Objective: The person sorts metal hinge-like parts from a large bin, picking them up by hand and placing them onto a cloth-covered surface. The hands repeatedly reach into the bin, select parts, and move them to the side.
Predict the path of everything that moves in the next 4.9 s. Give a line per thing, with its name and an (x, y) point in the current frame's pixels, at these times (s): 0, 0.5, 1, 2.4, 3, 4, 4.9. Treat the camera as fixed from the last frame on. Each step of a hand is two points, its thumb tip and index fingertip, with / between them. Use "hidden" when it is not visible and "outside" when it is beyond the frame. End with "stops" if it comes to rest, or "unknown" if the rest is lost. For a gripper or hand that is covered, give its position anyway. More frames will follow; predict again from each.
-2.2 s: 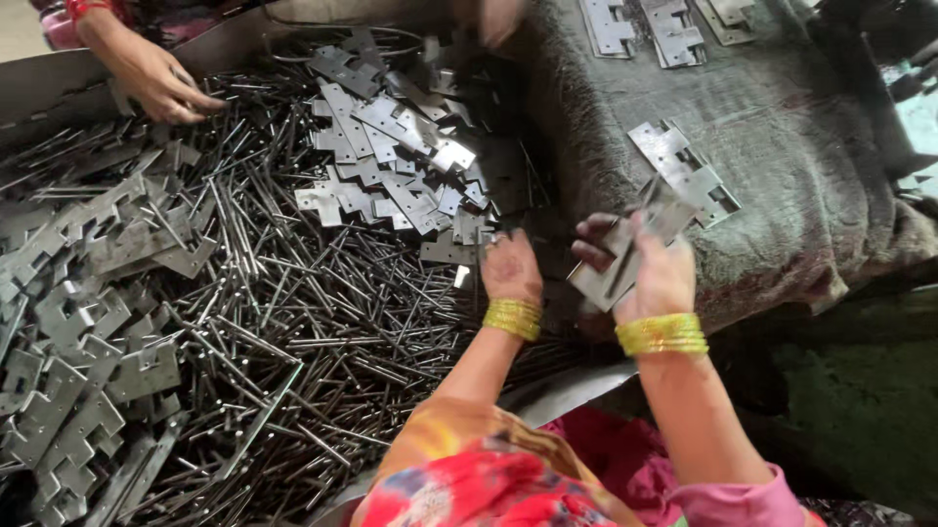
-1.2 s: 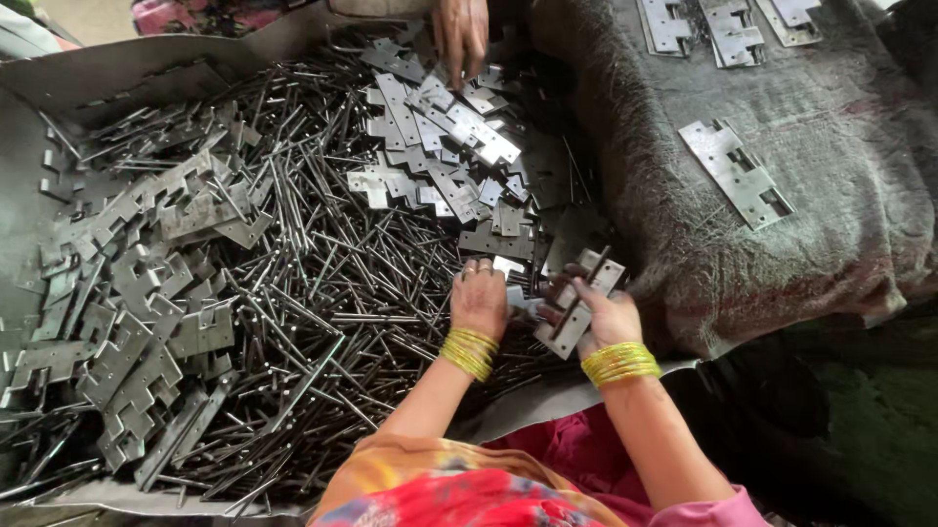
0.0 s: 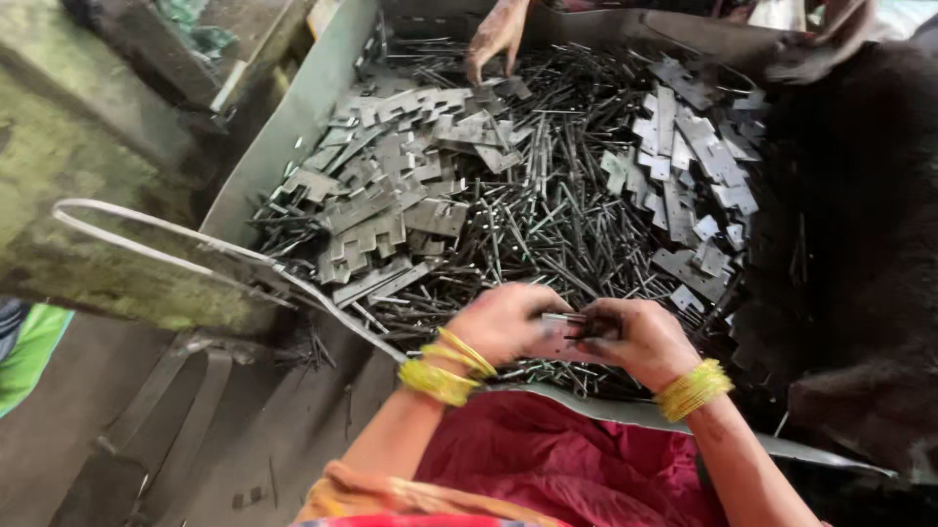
steel hinge with pin: (564, 337) outside outside stops
steel hinge with pin: hidden hidden (754, 304) (826, 398) (785, 379) (657, 381) outside
left hand: (550, 321)/(562, 305) (455, 250)/(456, 220) (678, 325)/(678, 309) (708, 290)/(695, 274) (658, 289)/(651, 280) (630, 383)/(636, 366) (510, 273)/(505, 259)
right hand: (588, 341)/(587, 316) outside (744, 338)/(726, 321) (814, 369)/(798, 366) (788, 354)/(779, 349) (650, 380)/(652, 351) outside

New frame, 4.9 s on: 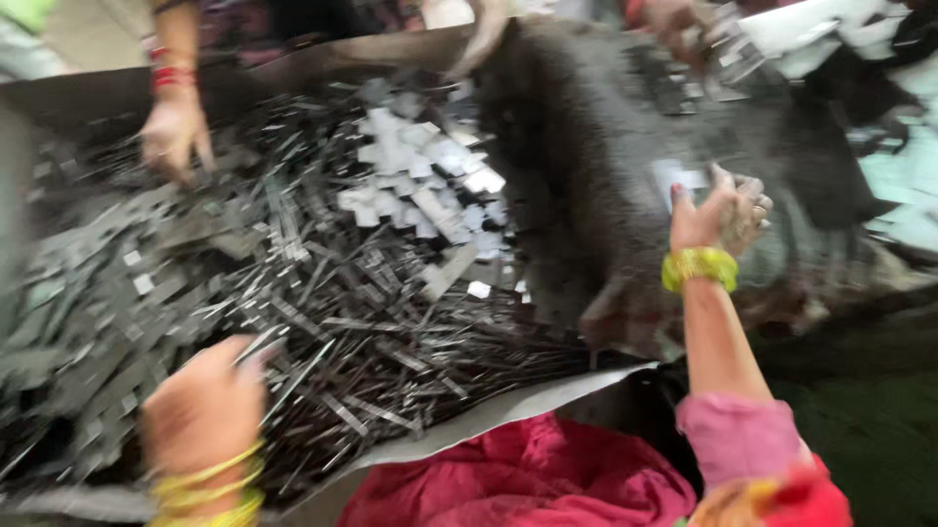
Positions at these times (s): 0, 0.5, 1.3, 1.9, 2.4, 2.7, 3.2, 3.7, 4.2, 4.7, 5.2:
steel hinge with pin: (686, 186) (671, 219) (671, 219) hidden hidden hidden hidden hidden hidden hidden hidden
steel hinge with pin: hidden (419, 381) (481, 309) (524, 323) (429, 327) (431, 355) (667, 181) (669, 191) (669, 191) (669, 191) hidden
steel hinge with pin: hidden hidden hidden hidden hidden hidden hidden hidden (538, 260) (469, 310) (563, 237)
left hand: (254, 364)/(247, 350) (402, 376)/(391, 370) (422, 282)/(418, 279) (462, 277)/(451, 272) (434, 346)/(424, 329) (331, 356)/(334, 342) (192, 421)/(172, 399) (327, 380)/(348, 345) (412, 313)/(406, 309) (415, 301)/(417, 303) (489, 257)/(473, 236)
right hand: (666, 191)/(693, 174) (442, 354)/(418, 339) (500, 298)/(486, 295) (524, 296)/(512, 295) (453, 297)/(457, 282) (479, 340)/(468, 325) (663, 189)/(709, 174) (375, 398)/(349, 327) (531, 270)/(527, 251) (492, 311)/(491, 312) (551, 257)/(559, 256)

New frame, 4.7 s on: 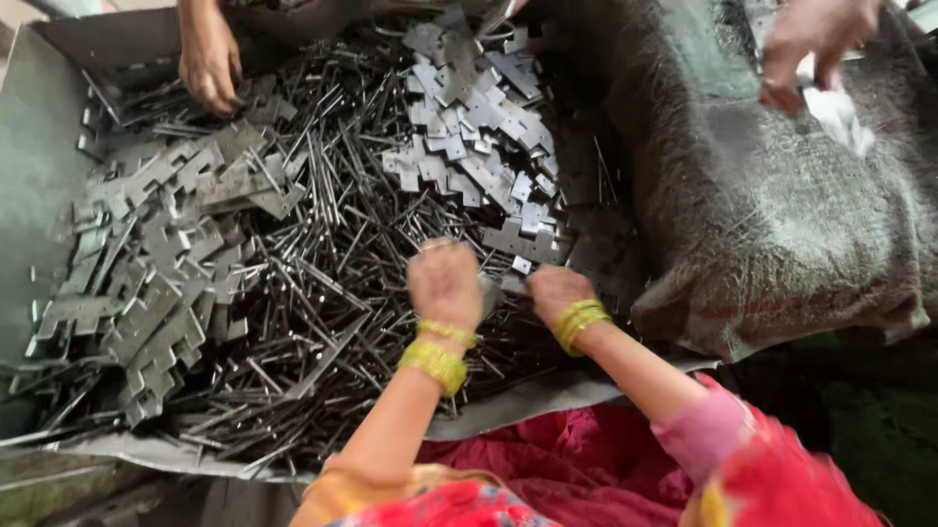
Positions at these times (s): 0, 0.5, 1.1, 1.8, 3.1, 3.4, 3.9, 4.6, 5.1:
steel hinge with pin: (520, 284) (645, 222) (554, 289) (791, 165) (804, 200) stops
steel hinge with pin: hidden hidden hidden hidden (706, 237) (660, 278) (547, 316) (384, 373) (853, 130)
left hand: (463, 265)/(465, 268) (545, 225)/(532, 200) (540, 288)/(524, 268) (517, 279)/(499, 267) (585, 297)/(568, 294) (586, 294)/(571, 289) (532, 275)/(523, 257) (354, 310)/(360, 294) (237, 319)/(237, 306)
right hand: (542, 284)/(540, 285) (621, 237)/(629, 237) (568, 261)/(548, 263) (757, 189)/(785, 170) (678, 218)/(671, 218) (657, 243)/(645, 236) (582, 253)/(537, 260) (461, 347)/(453, 325) (840, 139)/(879, 125)

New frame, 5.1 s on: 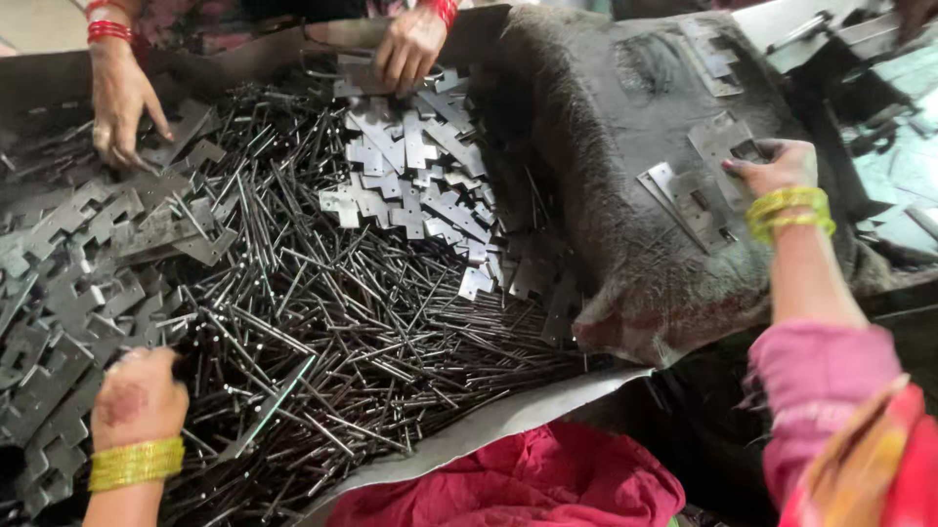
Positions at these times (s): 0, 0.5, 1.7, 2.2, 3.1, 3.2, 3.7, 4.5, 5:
steel hinge with pin: (725, 154) (738, 173) stops
steel hinge with pin: hidden (410, 382) (569, 307) (505, 316) (412, 351) (383, 391) (531, 278) (587, 258) (620, 246)
left hand: (167, 379)/(167, 365) (385, 351)/(384, 327) (476, 278)/(469, 278) (471, 340)/(465, 330) (383, 394)/(380, 372) (360, 404)/(369, 385) (134, 421)/(106, 436) (376, 322)/(379, 301) (439, 371)/(434, 353)
right hand: (719, 161)/(745, 149) (421, 376)/(396, 325) (570, 276)/(557, 279) (520, 293)/(487, 302) (407, 328)/(421, 301) (397, 369)/(402, 323) (564, 306)/(562, 289) (661, 209)/(703, 192) (636, 232)/(655, 217)

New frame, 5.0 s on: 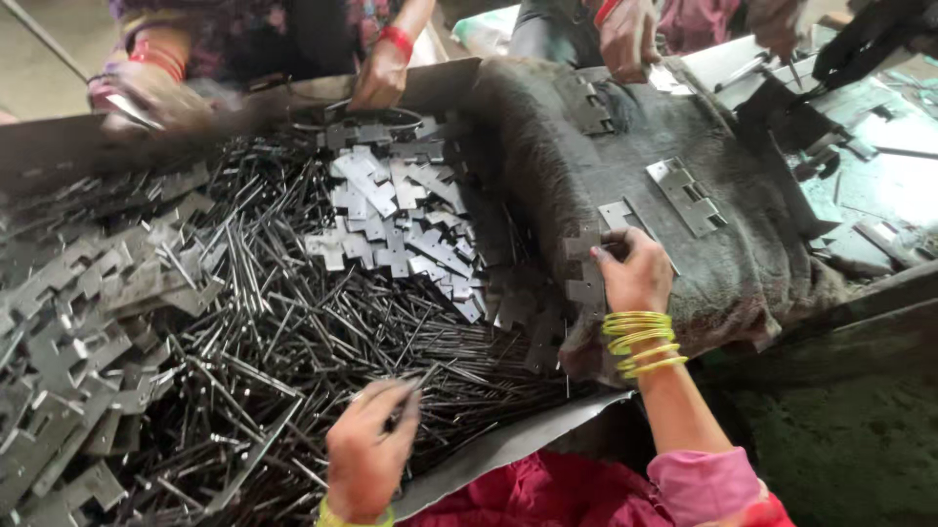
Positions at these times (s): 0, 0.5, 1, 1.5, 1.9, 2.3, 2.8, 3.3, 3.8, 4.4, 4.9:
steel hinge with pin: (583, 263) (617, 206) (630, 238) stops
steel hinge with pin: hidden hidden (427, 379) (401, 324) (468, 288) (547, 303) (463, 346) (336, 443) (290, 474) (668, 177) (638, 207)
left hand: (416, 398)/(409, 381) (399, 399)/(391, 385) (412, 367)/(413, 351) (336, 377)/(328, 355) (400, 277)/(400, 272) (430, 270)/(429, 273) (417, 298)/(402, 313) (356, 409)/(338, 389) (173, 413)/(143, 384) (100, 432)/(65, 423) (252, 393)/(233, 403)
right hand: (598, 249)/(614, 234) (633, 190)/(638, 186) (465, 332)/(439, 324) (429, 328)/(411, 323) (472, 300)/(466, 294) (530, 297)/(519, 293) (456, 313)/(442, 317) (368, 364)/(355, 359) (363, 425)/(357, 412) (674, 183)/(685, 170) (460, 385)/(451, 347)

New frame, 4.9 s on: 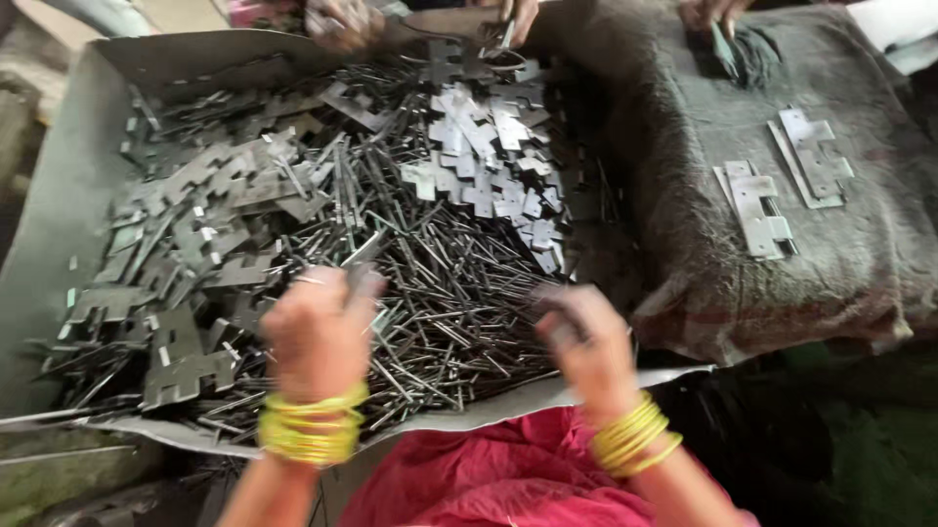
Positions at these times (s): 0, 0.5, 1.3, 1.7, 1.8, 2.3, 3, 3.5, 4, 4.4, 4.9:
steel hinge with pin: hidden (531, 236) (590, 249) (514, 311) (516, 313) (460, 362) (863, 198) (833, 207) stops
notched steel hinge leaf: hidden hidden hidden hidden hidden hidden hidden hidden hidden (487, 224) (427, 262)
notched steel hinge leaf: hidden hidden hidden hidden hidden hidden hidden (512, 284) (530, 260) (515, 263) (539, 268)
left hand: (373, 289)/(355, 294) (437, 281)/(433, 268) (465, 194)/(463, 192) (498, 280)/(480, 260) (493, 306)/(476, 291) (344, 331)/(337, 324) (365, 296)/(351, 292) (493, 243)/(488, 240) (483, 224)/(480, 228) (466, 221)/(471, 213) (416, 273)/(413, 257)
right hand: (552, 323)/(551, 285) (511, 259)/(509, 256) (591, 228)/(579, 227) (529, 280)/(509, 282) (508, 289)/(494, 285) (491, 361)/(481, 344) (835, 214)/(885, 211) (513, 269)/(501, 262) (532, 262)/(535, 260) (523, 277)/(522, 269) (525, 276)/(525, 274)

